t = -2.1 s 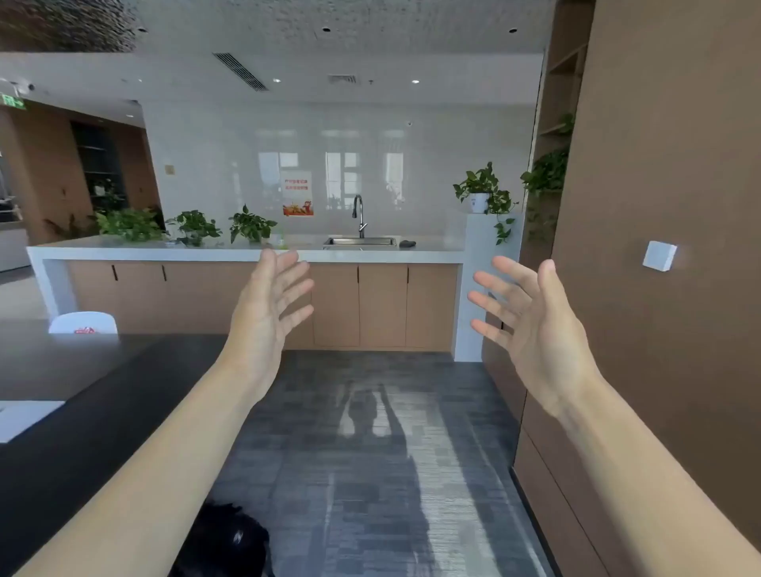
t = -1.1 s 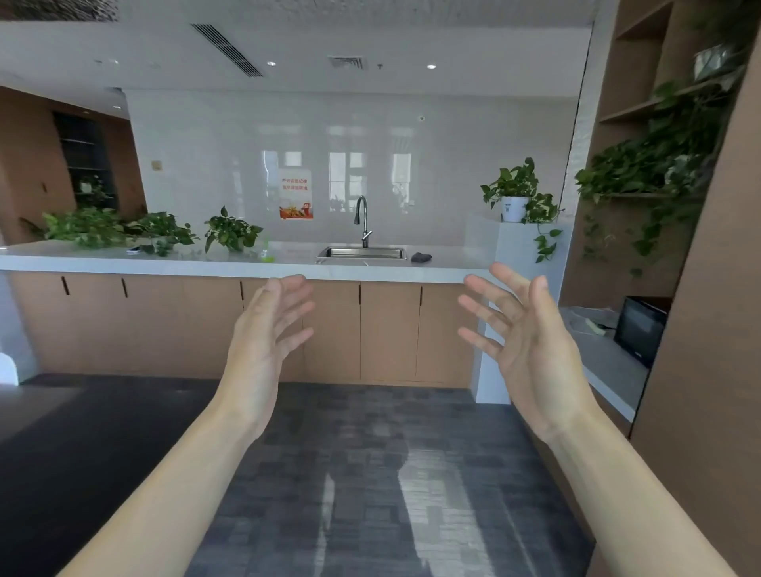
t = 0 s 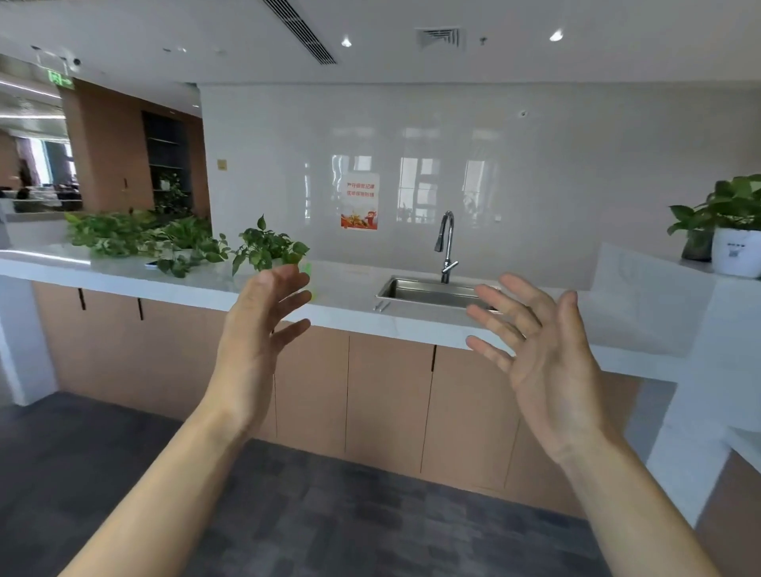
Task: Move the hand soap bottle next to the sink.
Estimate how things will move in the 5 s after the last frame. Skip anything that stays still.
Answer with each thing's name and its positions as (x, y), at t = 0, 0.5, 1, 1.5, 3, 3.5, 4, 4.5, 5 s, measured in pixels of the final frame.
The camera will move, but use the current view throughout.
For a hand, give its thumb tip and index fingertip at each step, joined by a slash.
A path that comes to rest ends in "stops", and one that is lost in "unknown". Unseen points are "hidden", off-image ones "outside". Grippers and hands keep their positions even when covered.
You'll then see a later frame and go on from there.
green hand soap pump bottle: (308, 281) (308, 281) (308, 281) (308, 281) (308, 289) (322, 278) (350, 273) (365, 273) (370, 278)
left hand: (265, 273)/(305, 266) (327, 236)/(339, 234) (322, 232)/(329, 231) (295, 237)/(300, 238) (308, 293)/(301, 283) (321, 283)/(315, 273) (348, 277)/(343, 268) (364, 278)/(358, 269) (369, 282)/(364, 273)
right hand: (565, 291)/(498, 276) (448, 242)/(423, 239) (402, 237)/(386, 237) (354, 237)/(344, 238) (313, 295)/(313, 290) (327, 284)/(328, 279) (353, 280)/(356, 275) (368, 280)/(370, 276) (372, 284)/(374, 281)

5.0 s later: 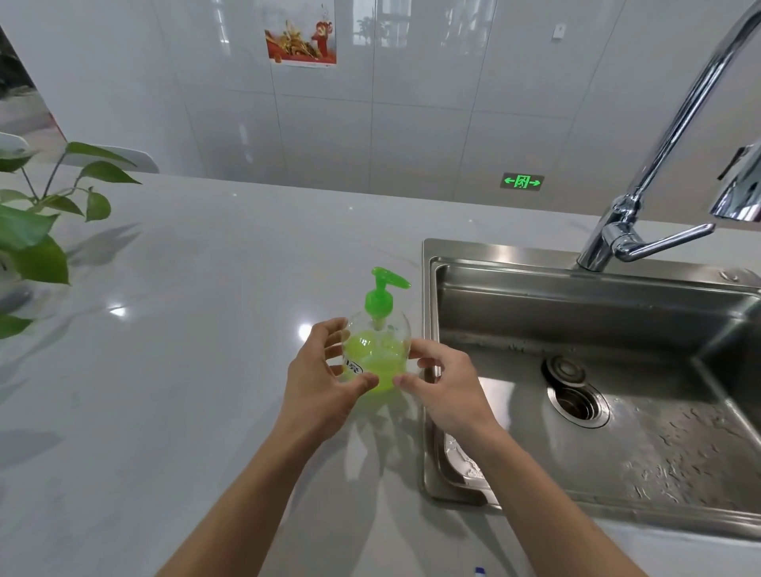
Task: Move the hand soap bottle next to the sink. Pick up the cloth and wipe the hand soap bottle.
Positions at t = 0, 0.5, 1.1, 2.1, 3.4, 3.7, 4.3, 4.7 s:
left hand: (379, 381)/(348, 323) (377, 382)/(358, 326) (395, 344)/(353, 306) outside outside outside outside outside
right hand: (394, 377)/(397, 346) (396, 381)/(404, 349) (483, 329)/(466, 330) unknown

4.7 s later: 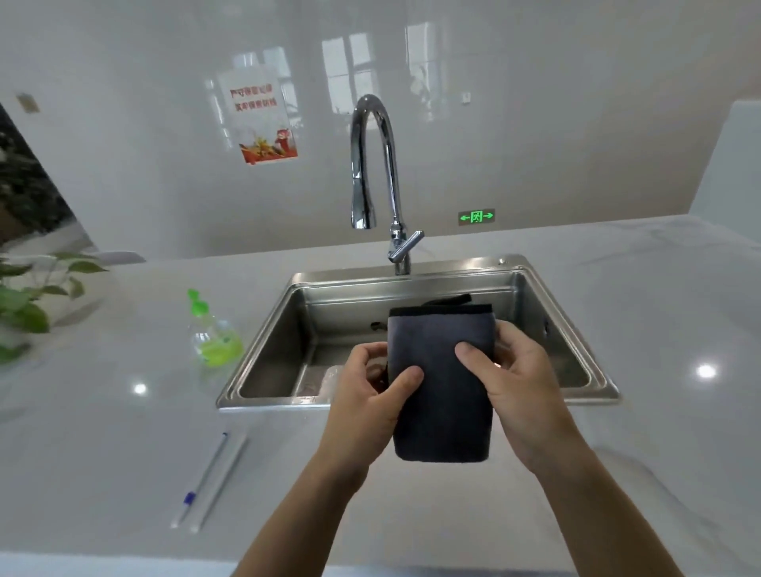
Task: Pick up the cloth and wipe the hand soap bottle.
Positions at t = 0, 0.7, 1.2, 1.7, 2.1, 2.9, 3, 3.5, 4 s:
dark gray folded cloth: (441, 381) (185, 358) (176, 341) (209, 334) (206, 341) (196, 344) (190, 344) (160, 351) (187, 342)
left hand: (416, 372)/(402, 350) (188, 349)/(184, 328) (187, 334)/(174, 319) (174, 329)/(168, 310) (199, 342)/(199, 308) (204, 343)/(200, 306) (203, 343)/(200, 308) (201, 336)/(184, 304) (201, 342)/(191, 306)
right hand: (460, 344)/(463, 325) (227, 336)/(231, 320) (202, 326)/(233, 303) (211, 317)/(234, 318) (207, 330)/(226, 319) (196, 339)/(235, 316) (192, 343)/(227, 314) (164, 360)/(189, 326) (195, 343)/(223, 310)

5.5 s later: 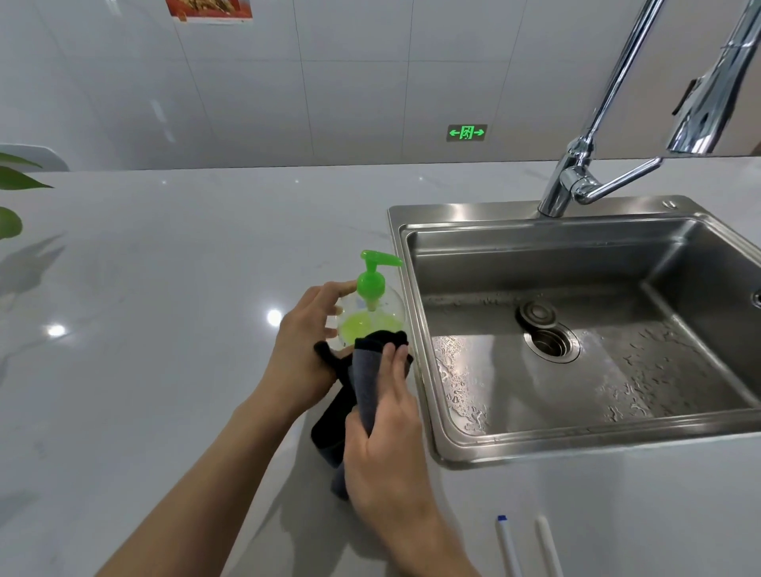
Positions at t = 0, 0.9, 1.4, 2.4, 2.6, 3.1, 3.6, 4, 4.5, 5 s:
dark gray folded cloth: (359, 402) (458, 381) (402, 342) (388, 335) (377, 354) (394, 394) (398, 462) outside outside outside
left hand: (368, 342)/(364, 285) (374, 346)/(357, 287) (375, 341)/(361, 287) (368, 345)/(365, 287) (353, 340)/(365, 286) (363, 343)/(343, 270) (432, 372)/(432, 334) outside outside outside
right hand: (357, 403)/(397, 333) (452, 380)/(469, 323) (397, 332)/(405, 283) (362, 368)/(391, 289) (355, 391)/(372, 310) (407, 373)/(394, 320) (463, 326)/(410, 294) outside outside outside

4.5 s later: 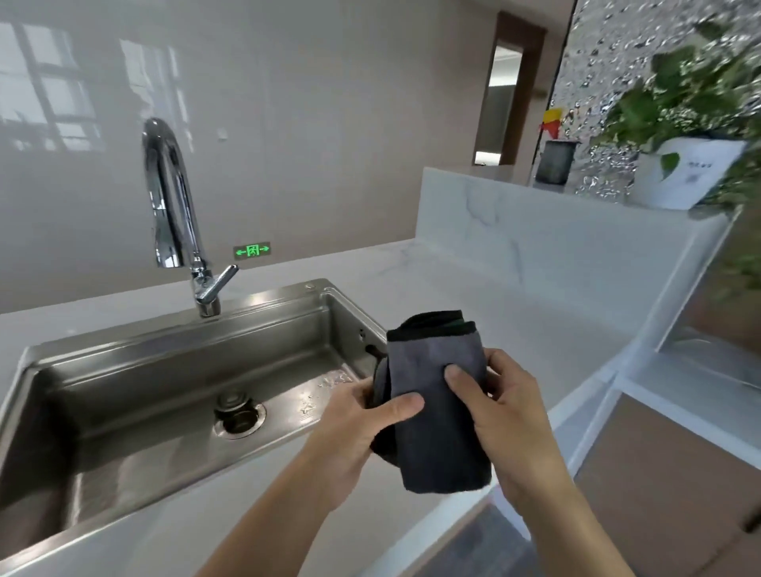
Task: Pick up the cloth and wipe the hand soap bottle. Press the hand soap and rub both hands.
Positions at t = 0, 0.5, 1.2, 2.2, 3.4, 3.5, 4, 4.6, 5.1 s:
dark gray folded cloth: (435, 402) (493, 331) (474, 337) (490, 324) hidden hidden hidden hidden hidden
left hand: (426, 405)/(420, 388) (484, 319)/(473, 322) (464, 333)/(457, 335) (303, 352)/(317, 358) outside outside outside outside outside
right hand: (449, 369)/(449, 367) (515, 327)/(510, 338) (480, 335)/(487, 333) (356, 332)/(344, 342) outside outside outside outside outside

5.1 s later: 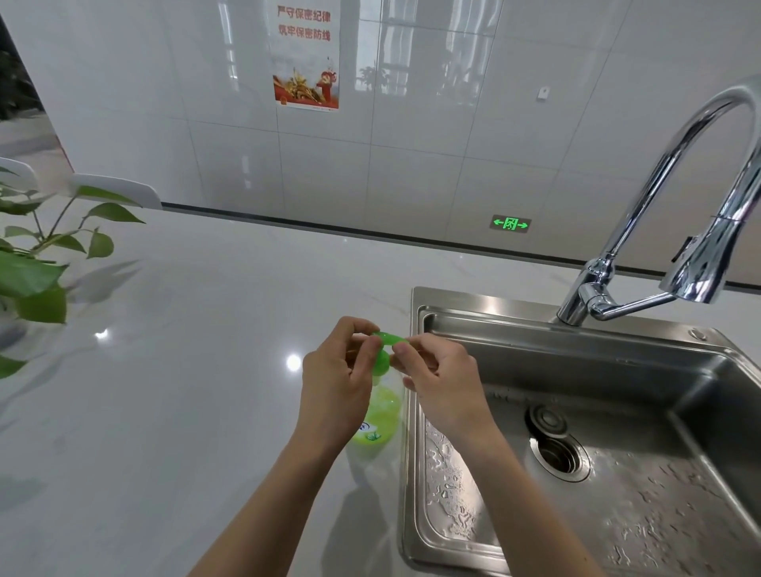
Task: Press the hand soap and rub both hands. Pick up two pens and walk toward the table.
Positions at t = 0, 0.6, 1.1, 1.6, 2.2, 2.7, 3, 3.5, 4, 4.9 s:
left hand: (371, 337)/(379, 337) (379, 345)/(383, 337) (394, 368)/(380, 344) (393, 370)/(379, 343) (393, 373)/(378, 344) (366, 326)/(367, 298) (350, 359)/(372, 321) outside/(472, 541) outside outside
right hand: (396, 342)/(392, 352) (400, 343)/(391, 357) (402, 340)/(394, 355) (396, 344)/(396, 336) (398, 344)/(396, 336) (476, 317)/(432, 307) (539, 371)/(485, 345) outside/(665, 565) outside outside

